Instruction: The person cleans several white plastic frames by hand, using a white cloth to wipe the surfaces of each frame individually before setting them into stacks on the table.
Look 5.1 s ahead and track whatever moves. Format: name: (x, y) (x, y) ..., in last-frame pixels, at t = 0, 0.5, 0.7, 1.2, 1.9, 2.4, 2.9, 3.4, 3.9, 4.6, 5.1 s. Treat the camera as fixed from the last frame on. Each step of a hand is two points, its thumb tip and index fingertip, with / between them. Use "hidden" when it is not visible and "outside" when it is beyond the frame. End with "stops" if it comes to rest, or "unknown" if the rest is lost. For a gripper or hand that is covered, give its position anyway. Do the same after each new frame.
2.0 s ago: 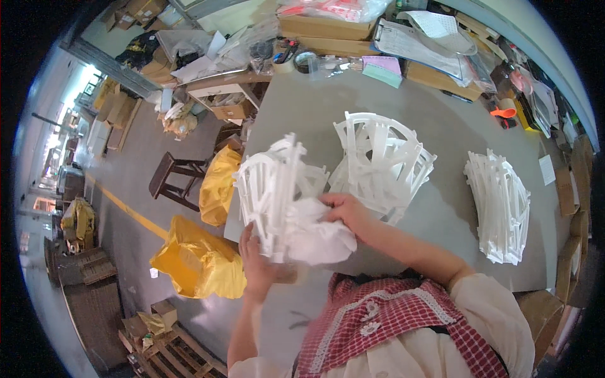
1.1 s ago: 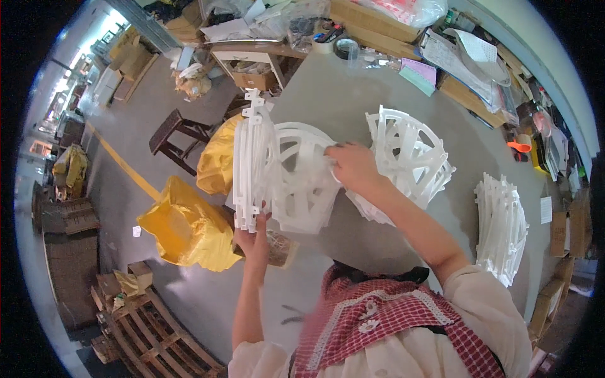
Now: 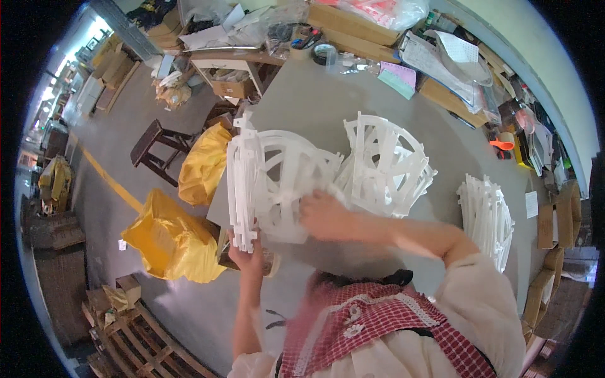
white cloth: (320, 194) (324, 144) (311, 127) (294, 121) (542, 233) (534, 261) (496, 190) (407, 157) (427, 169) (427, 163) (423, 157)
stack of white plastic frames: (244, 184) (246, 183) (245, 183) (245, 184) (286, 168) (285, 145) stops
left hand: (255, 232)/(243, 220) (255, 233)/(249, 223) (257, 232)/(249, 223) (259, 233)/(246, 221) (295, 235)/(285, 196) (365, 188)/(349, 161) (386, 202)/(342, 173) (394, 210)/(355, 180) (400, 208)/(361, 178) stops
right hand: (313, 224)/(312, 219) (333, 175)/(328, 169) (315, 151)/(302, 139) (317, 136)/(317, 135) (551, 248)/(556, 233) (542, 269)/(547, 260) (507, 189)/(509, 173) (400, 193)/(398, 184) (397, 193)/(397, 182) (420, 189)/(417, 176) (425, 188)/(416, 179)

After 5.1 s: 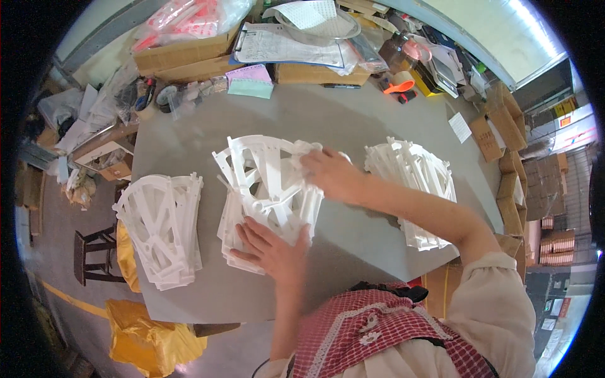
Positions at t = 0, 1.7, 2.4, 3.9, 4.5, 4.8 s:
white cloth: (304, 156) (383, 216) (365, 263) (333, 157) (314, 167) (317, 164)
left hand: (307, 225)/(245, 221) (332, 274)/(296, 239) (366, 265)/(365, 262) (300, 239)/(291, 225) (293, 239)/(294, 229) (290, 243)/(289, 230)
right hand: (322, 189)/(307, 185) (413, 216)/(408, 180) (386, 299)/(385, 255) (326, 189)/(321, 184) (318, 198)/(309, 185) (318, 193)/(307, 179)

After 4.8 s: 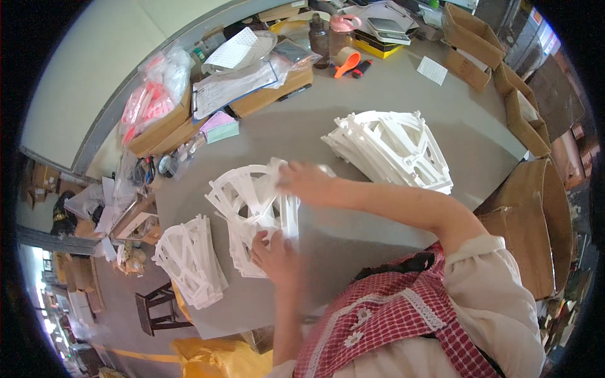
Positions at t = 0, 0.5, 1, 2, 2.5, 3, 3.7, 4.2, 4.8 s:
white cloth: (288, 172) (308, 271) (367, 214) (470, 110) stops
stack of white plastic frames: (253, 215) (253, 215) (253, 215) (254, 210) (224, 166) stops
stack of white plastic frames: (392, 151) (392, 151) (392, 151) (392, 151) (389, 160) (382, 167) (362, 186) stops
white fan-shaped plastic frame: hidden hidden hidden hidden hidden hidden (397, 166) (395, 169) (276, 199)
left hand: (285, 246)/(279, 236) (311, 278)/(312, 259) (369, 223)/(379, 208) (282, 249)/(257, 229) (250, 189)/(225, 173) (350, 186)/(348, 177) (360, 199)/(333, 196) (359, 197)/(338, 188) (272, 255)/(262, 241)
right hand: (296, 197)/(282, 188) (340, 283)/(318, 238) (433, 213)/(432, 184) (434, 159)/(425, 155) (431, 144)/(415, 147) (406, 165)/(389, 163) (441, 130)/(446, 121) (446, 138)/(452, 128) (450, 142)/(453, 133)

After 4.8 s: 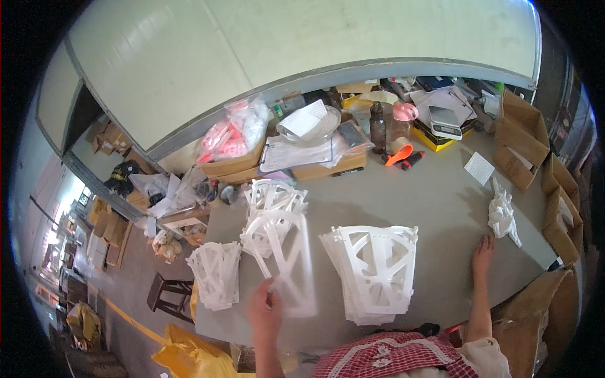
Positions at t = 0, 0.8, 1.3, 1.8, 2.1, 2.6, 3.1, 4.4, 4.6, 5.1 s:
white fan-shaped plastic frame: (282, 260) (296, 282) (301, 282) stops
white fan-shaped plastic frame: (377, 266) (375, 265) (377, 262) (425, 228) (456, 244) (456, 247) hidden hidden hidden hidden
white fan-shaped plastic frame: hidden hidden hidden hidden (381, 264) (378, 260) (447, 243) (454, 250) stops
white fan-shaped plastic frame: hidden hidden hidden hidden hidden hidden (376, 265) (397, 247) (372, 264) (366, 273)
left hand: (275, 295)/(272, 282) (287, 304)/(286, 293) (285, 300)/(281, 289) (276, 303)/(265, 296) (330, 292)/(323, 281) (345, 293)/(343, 285) (348, 296)/(342, 288) (347, 295)/(339, 290) (345, 297)/(338, 293) (348, 286)/(336, 285)
right hand: (479, 245)/(486, 235) (414, 258)/(421, 263) (368, 265)/(387, 261) (448, 231)/(450, 231) (472, 245)/(477, 244) (404, 264)/(406, 269) (464, 244)/(467, 249) (369, 263)/(375, 243) (343, 267)/(351, 254) (376, 256)/(374, 254)

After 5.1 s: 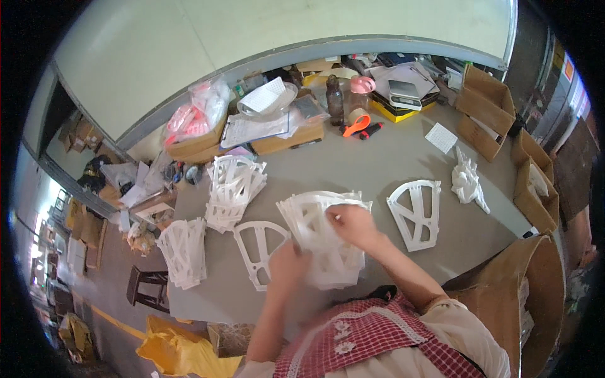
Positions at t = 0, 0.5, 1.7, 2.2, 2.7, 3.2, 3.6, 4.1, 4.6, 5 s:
white fan-shaped plastic frame: (323, 236) (258, 240) (255, 278) stops
white fan-shaped plastic frame: hidden (334, 236) (329, 234) (340, 215) (359, 222) (325, 238) (333, 240) (348, 237) (411, 211) (423, 209)
left hand: (308, 251)/(296, 251) (234, 257)/(233, 250) (309, 260)/(294, 257) (338, 263)/(336, 248) (360, 280)/(372, 260) (305, 262)/(298, 256) (299, 257)/(296, 254) (321, 264)/(316, 257) (307, 262)/(298, 250) (313, 262)/(304, 256)
right hand: (333, 219)/(331, 217) (419, 234)/(416, 229) (364, 231)/(372, 234) (352, 235)/(353, 227) (390, 232)/(379, 228) (355, 238)/(354, 245) (353, 254)/(360, 269) (372, 250)/(370, 251) (428, 215)/(430, 214) (406, 219)/(406, 214)

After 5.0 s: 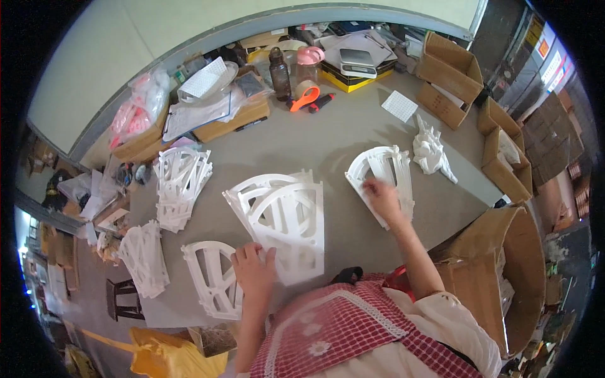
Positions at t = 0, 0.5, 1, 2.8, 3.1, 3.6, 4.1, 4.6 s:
white fan-shaped plastic frame: (289, 227) (343, 203) (288, 226) (212, 279) stops
white fan-shaped plastic frame: hidden hidden hidden (261, 197) (258, 212) (274, 210) (305, 199) (306, 202)
left hand: (269, 253)/(258, 248) (269, 255)/(259, 251) (266, 253)/(257, 252) (248, 256)/(239, 246) (254, 244)/(253, 239) (240, 251)/(240, 247) (235, 252)/(232, 245) (238, 256)/(236, 248)
right hand: (365, 195)/(365, 190) (354, 184)/(349, 191) (273, 232)/(273, 225) (268, 218)/(276, 211) (292, 203)/(289, 195) (307, 208)/(303, 201) (342, 200)/(336, 192) (342, 202)/(337, 195)

